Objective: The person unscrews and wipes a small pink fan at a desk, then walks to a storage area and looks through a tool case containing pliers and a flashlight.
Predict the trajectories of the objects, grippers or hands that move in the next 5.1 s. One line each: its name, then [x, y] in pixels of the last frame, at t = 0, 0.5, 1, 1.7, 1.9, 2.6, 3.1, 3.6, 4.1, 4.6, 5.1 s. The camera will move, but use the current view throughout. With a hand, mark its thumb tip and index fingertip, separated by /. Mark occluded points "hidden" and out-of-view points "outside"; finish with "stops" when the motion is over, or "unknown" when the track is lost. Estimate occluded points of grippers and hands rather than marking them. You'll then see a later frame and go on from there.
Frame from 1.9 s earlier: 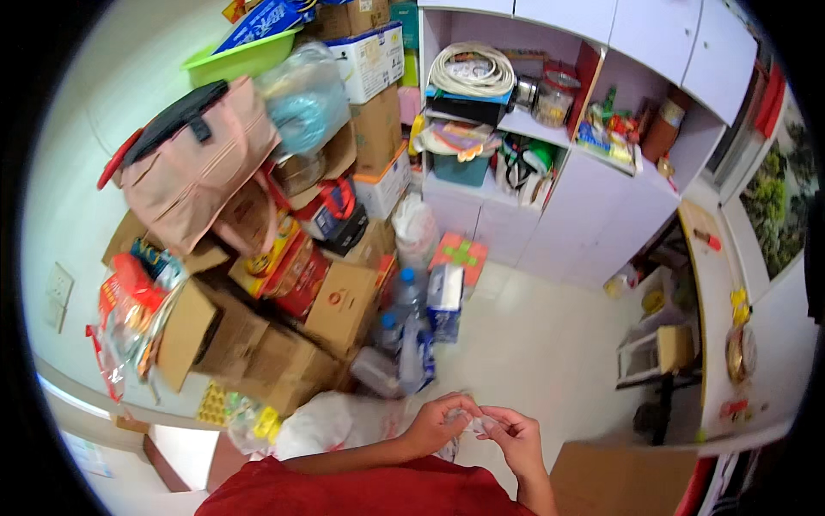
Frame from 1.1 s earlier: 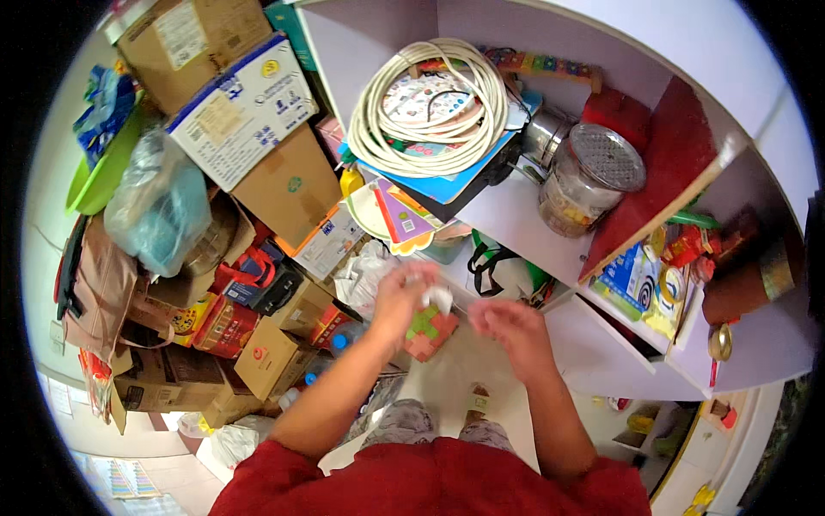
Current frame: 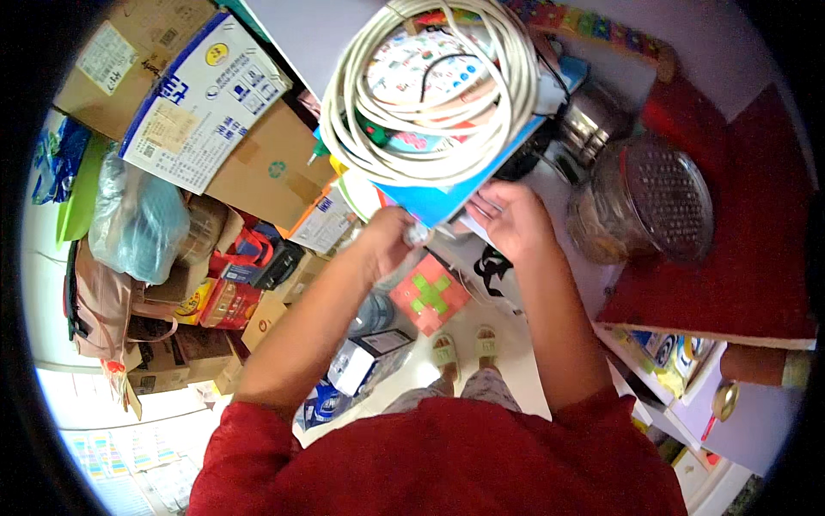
crumpled white wipe: [416, 235] [406, 229] [348, 132] [328, 93] [338, 93] [342, 103] [346, 107] [346, 107] [334, 109] [341, 116] [337, 127]
black tool case with lid: [509, 168] [495, 172] [444, 80] [429, 54] [435, 45] [430, 46] [431, 47] [432, 50] [428, 54] [431, 55] [433, 60]
coiled white cable: [429, 93] [429, 93] [403, 36] [336, 23] [339, 21] [370, 17] [376, 19] [378, 16] [374, 15] [378, 15] [375, 24]
stack of blue folder and picture boards: [438, 197] [431, 192] [336, 93] [320, 55] [326, 55] [327, 63] [331, 64] [333, 66] [328, 71] [334, 73] [332, 78]
clear-handled tester screwdriver: hidden hidden hidden hidden hidden [461, 131] [502, 135] [499, 149] [570, 148] [547, 157] hidden
left hand: [420, 209]/[431, 204] [413, 198]/[424, 196] [349, 107]/[383, 109] [330, 79]/[361, 81] [337, 79]/[365, 85] [340, 81]/[369, 85] [345, 87]/[364, 92] [346, 90]/[365, 95] [341, 89]/[371, 92] [348, 93]/[374, 97] [348, 97]/[374, 97]
right hand: [486, 185]/[485, 175] [486, 188]/[479, 169] [503, 175]/[490, 150] [472, 155]/[465, 148] [476, 163]/[473, 159] [485, 138]/[482, 129] [482, 145]/[482, 128] [471, 169]/[476, 143] [568, 134]/[548, 133] [548, 139]/[515, 148] [519, 143]/[521, 135]

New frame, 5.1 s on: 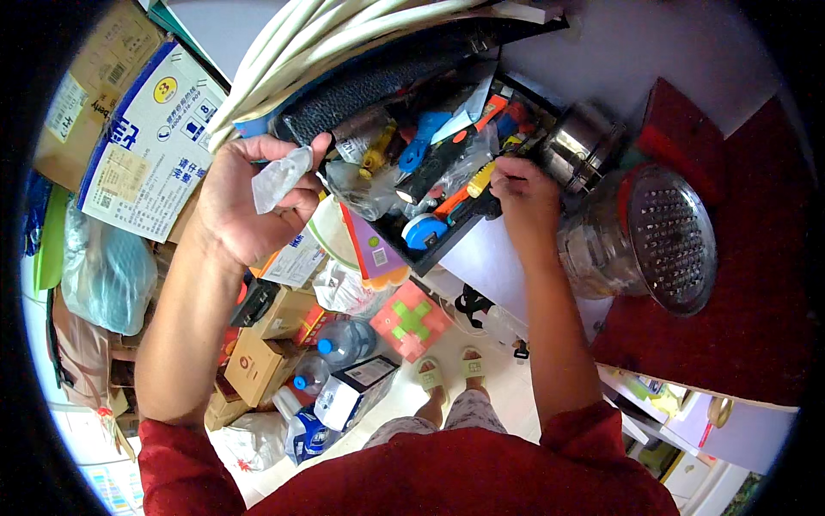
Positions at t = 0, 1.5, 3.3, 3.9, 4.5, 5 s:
crumpled white wipe: [280, 178] [258, 184] [277, 191] [282, 191] [288, 196] [358, 213]
black tool case with lid: [393, 81] [388, 63] [378, 88] [378, 94] [369, 94] [388, 100]
coiled white cable: [322, 45] [328, 21] [301, 55] [297, 64] [302, 64] [317, 77]
stack of blue folder and picture boards: [264, 123] [247, 134] [258, 138] [261, 138] [263, 143] [277, 165]
clear-handled tester screwdriver: hidden [484, 217] hidden [466, 213] hidden hidden
clear plastic bag of small parts: [469, 160] [469, 160] [470, 158] [485, 154] [461, 133] [484, 156]
left hand: [289, 141]/[321, 137] [251, 152]/[311, 141] [278, 158]/[320, 154] [277, 158]/[322, 155] [282, 158]/[336, 153] [341, 167]/[365, 146]
right hand: [495, 172]/[497, 162] [450, 293]/[449, 275] [444, 160]/[447, 163] [485, 219]/[476, 204] [475, 145]/[477, 137] [481, 192]/[492, 175]

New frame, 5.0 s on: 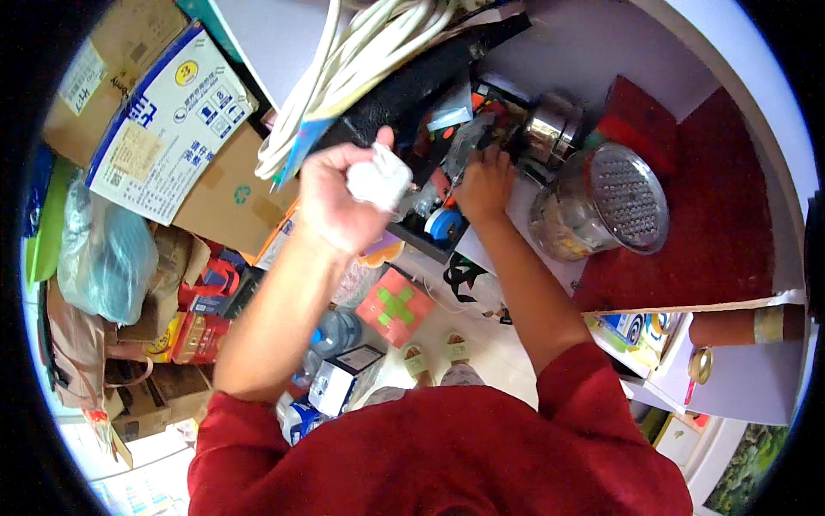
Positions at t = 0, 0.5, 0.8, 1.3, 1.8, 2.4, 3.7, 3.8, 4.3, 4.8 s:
crumpled white wipe: [379, 179] [412, 193] [424, 198] [396, 202] [413, 195] [414, 191] [443, 163] [440, 162] [422, 175] [425, 191]
black tool case with lid: [406, 93] [448, 126] [446, 127] [425, 119] [439, 118] [431, 122] [425, 110] stops
coiled white cable: [351, 71] [368, 100] [369, 98] [353, 95] [372, 90] [360, 93] [359, 87] stops
stack of blue folder and picture boards: [312, 139] [369, 175] [366, 173] [348, 163] [360, 161] [356, 165] [342, 155] [339, 154] stops
clear-handled tester screwdriver: hidden hidden hidden hidden hidden hidden [478, 150] [467, 151] [431, 170] [450, 154]
clear plastic bag of small parts: [467, 144] [463, 146] [461, 147] [448, 143] [465, 132] [455, 140] [496, 128] [496, 128] [496, 128] [486, 137]
left hand: [368, 142]/[385, 127] [441, 181]/[457, 168] [433, 162]/[441, 141] [419, 150]/[434, 134] [432, 153]/[440, 139] [413, 148]/[430, 134] [451, 128]/[454, 134] [449, 122]/[453, 128] [445, 131]/[439, 135] [454, 166]/[445, 162]
right hand: [464, 175]/[474, 160] [468, 172]/[472, 163] [465, 175]/[466, 164] [465, 166]/[468, 159] [447, 161]/[455, 148] [450, 157]/[464, 147] [514, 189]/[511, 183] [492, 200]/[489, 193] [457, 170]/[454, 164] [462, 127]/[463, 128]

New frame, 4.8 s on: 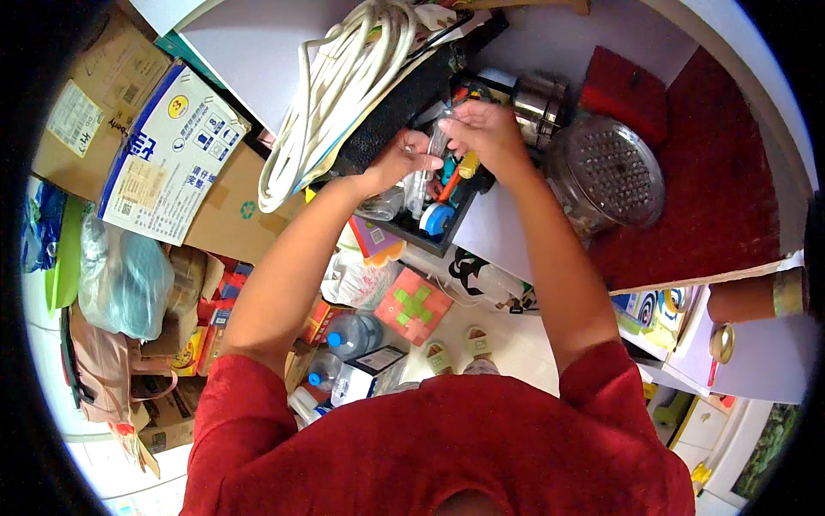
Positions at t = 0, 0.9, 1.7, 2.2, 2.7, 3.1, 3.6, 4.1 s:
black tool case with lid: [400, 110] [403, 109] [393, 99] [394, 104] [388, 108] [385, 131] [372, 109] [363, 114]
coiled white cable: [338, 93] [337, 94] [332, 86] [329, 93] [326, 93] [321, 108] [308, 96] [308, 98]
stack of blue folder and picture boards: [325, 159] [322, 163] [307, 159] [320, 163] [304, 165] [313, 189] [278, 172] [280, 177]
clear-handled tester screwdriver: [434, 148] [417, 133] [411, 134] [416, 139] [417, 134] [419, 155] [405, 140] [403, 140]
clear plastic bag of small parts: [459, 126] [459, 137] [451, 142] [451, 142] [451, 142] [451, 142] [466, 119] [442, 149]
left hand: [440, 159]/[432, 157] [426, 133]/[410, 123] [417, 132]/[409, 127] [426, 133]/[411, 129] [434, 130]/[422, 128] [419, 159]/[407, 148] [404, 145]/[404, 141] [409, 144]/[406, 142]
right hand: [441, 120]/[444, 120] [464, 172]/[465, 151] [419, 193]/[425, 162] [406, 241]/[417, 227] [417, 238]/[415, 226] [421, 253]/[419, 245] [385, 157]/[415, 126] [472, 147]/[458, 120]

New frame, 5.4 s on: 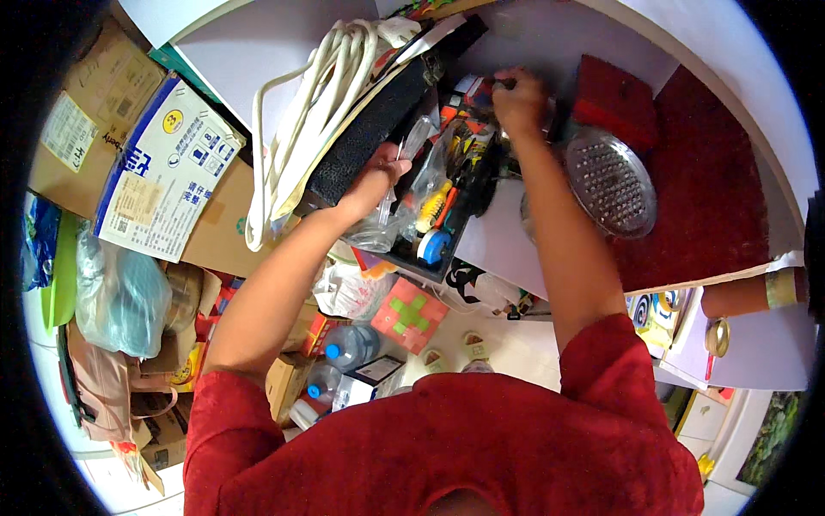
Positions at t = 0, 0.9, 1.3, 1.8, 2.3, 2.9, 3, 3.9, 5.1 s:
crumpled white wipe: hidden hidden hidden hidden hidden hidden [393, 215] [389, 199] hidden
coiled white cable: [309, 116] [308, 116] [309, 115] [312, 119] [312, 125] [313, 130] [310, 130] [296, 135] [309, 135]
stack of blue folder and picture boards: [290, 193] [281, 199] [282, 203] [289, 199] [306, 196] [307, 191] [304, 192] [289, 198] [307, 199]
clear-handled tester screwdriver: [407, 155] [398, 157] [400, 153] [403, 152] [410, 162] [417, 173] [420, 178] hidden hidden
clear plastic bag of small parts: [436, 165] [433, 147] [433, 154] [432, 162] [432, 171] [429, 144] stops
left hand: [413, 164]/[407, 156] [404, 162]/[397, 158] [401, 161]/[396, 156] [411, 159]/[405, 158] [413, 163]/[402, 168] [423, 173]/[416, 174] [419, 176]/[414, 179] [397, 149]/[408, 151] [411, 253]/[400, 224]
right hand: [494, 84]/[497, 79] [415, 212]/[415, 179] [410, 222]/[411, 188] [414, 206]/[411, 173] [430, 177]/[426, 153] [400, 204]/[401, 165] [403, 208]/[404, 173] [401, 229]/[379, 212] [456, 200]/[446, 189]

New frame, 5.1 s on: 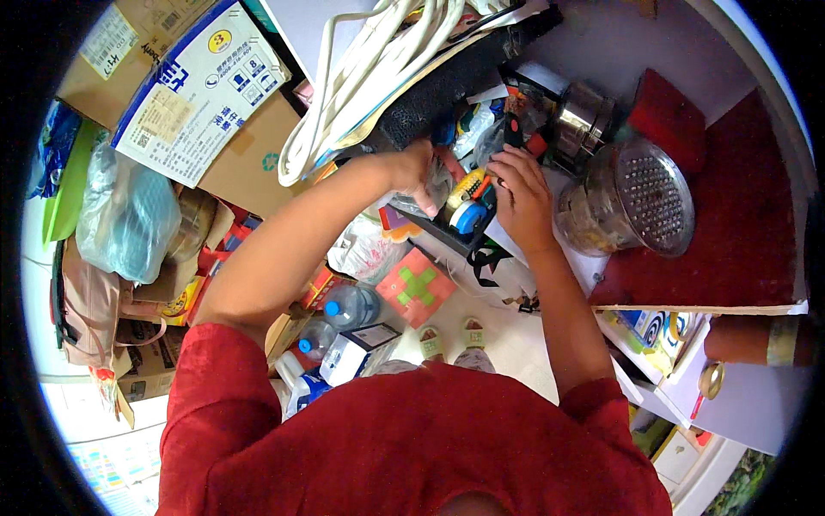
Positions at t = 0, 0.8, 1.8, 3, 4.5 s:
crumpled white wipe: hidden [418, 164] [424, 169] [387, 177] [422, 153]
black tool case with lid: [445, 85] [421, 77] [430, 73] [404, 68] [409, 69]
coiled white cable: [365, 75] [352, 64] [355, 66] [340, 51] [330, 69]
stack of blue folder and picture boards: [348, 139] [317, 137] [326, 131] [308, 124] [314, 124]
crumpled clear plastic bag: [425, 191] [394, 184] [483, 127] [511, 131] [511, 131]
left hand: [447, 215]/[439, 185] [446, 105]/[446, 104] [460, 94]/[455, 117] [433, 120]/[423, 126] [437, 99]/[450, 98]
right hand: [502, 174]/[494, 160] [408, 195]/[417, 182] [516, 113]/[518, 104] [458, 121]/[460, 109] [454, 156]/[431, 146]

